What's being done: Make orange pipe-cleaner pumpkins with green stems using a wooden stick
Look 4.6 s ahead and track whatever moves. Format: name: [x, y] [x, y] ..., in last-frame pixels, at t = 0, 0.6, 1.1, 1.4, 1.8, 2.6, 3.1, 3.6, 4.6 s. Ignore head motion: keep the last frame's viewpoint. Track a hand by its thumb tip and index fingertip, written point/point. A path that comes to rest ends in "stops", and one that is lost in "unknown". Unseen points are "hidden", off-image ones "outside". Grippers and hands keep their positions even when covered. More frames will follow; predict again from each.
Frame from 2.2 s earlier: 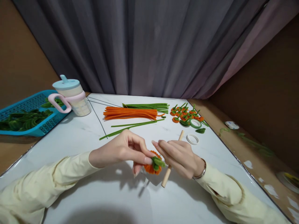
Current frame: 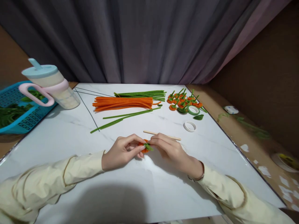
orange pipe-cleaner pumpkin with green stem: [146, 147] [148, 148] [149, 147] [148, 151] [149, 151] [149, 153] [149, 153] [147, 150] [148, 148]
left hand: [145, 147]/[145, 145] [146, 149]/[147, 147] [147, 139]/[142, 149] [145, 146]/[143, 153] [146, 148]/[143, 154] [146, 150]/[144, 153] [146, 152]/[145, 157] [144, 145]/[144, 150] [145, 145]/[143, 150]
right hand: [157, 144]/[148, 146] [155, 148]/[151, 153] [151, 140]/[155, 148] [153, 147]/[153, 149] [156, 148]/[152, 151] [153, 147]/[152, 152] [154, 149]/[154, 154] [162, 147]/[149, 149] [156, 145]/[151, 147]

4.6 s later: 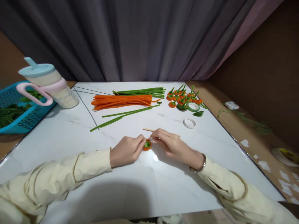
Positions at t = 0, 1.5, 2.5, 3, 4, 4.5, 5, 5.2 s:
left hand: [144, 142]/[143, 147] [147, 150]/[148, 146] [145, 153]/[144, 151] [147, 158]/[150, 142] [142, 141]/[146, 149] [145, 133]/[143, 145] [145, 135]/[138, 148] [145, 132]/[144, 140]
right hand: [156, 141]/[150, 144] [153, 147]/[153, 149] [155, 153]/[155, 153] [157, 155]/[155, 153] [152, 144]/[150, 147] [150, 145]/[152, 145] [151, 144]/[153, 148] [148, 145]/[149, 137]

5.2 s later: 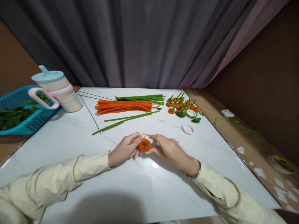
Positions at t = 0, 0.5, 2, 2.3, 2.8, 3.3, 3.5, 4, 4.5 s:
orange pipe-cleaner pumpkin with green stem: [145, 146] [148, 142] [153, 152] [153, 154] [152, 153] [151, 144] [150, 148] [151, 144] [152, 146]
left hand: [146, 136]/[144, 144] [148, 141]/[148, 139] [150, 152]/[148, 154] [150, 152]/[151, 157] [151, 152]/[149, 158] [149, 141]/[147, 138] [148, 143]/[145, 140] [145, 148]/[153, 139] [142, 150]/[154, 140]
right hand: [148, 149]/[149, 141] [149, 149]/[144, 132] [143, 157]/[141, 132] [143, 156]/[139, 143] [140, 156]/[140, 152] [155, 152]/[149, 138] [154, 153]/[150, 144] [152, 153]/[155, 141] [148, 155]/[149, 145]

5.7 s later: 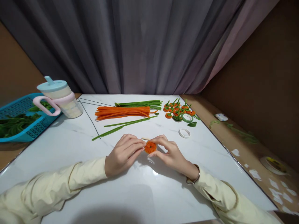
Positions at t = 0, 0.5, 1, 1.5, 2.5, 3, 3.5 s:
orange pipe-cleaner pumpkin with green stem: [150, 147] [150, 146] [148, 151] [147, 150] [146, 151] [143, 145] [149, 142]
left hand: [142, 148]/[148, 146] [147, 144]/[146, 145] [150, 143]/[146, 150] [149, 141]/[144, 150] [146, 143]/[140, 154] [145, 138]/[140, 149] [145, 140]/[144, 135]
right hand: [148, 154]/[147, 144] [152, 140]/[152, 154] [147, 141]/[149, 152] [147, 143]/[147, 147] [148, 146]/[147, 141] [148, 147]/[147, 139] [151, 142]/[151, 138]

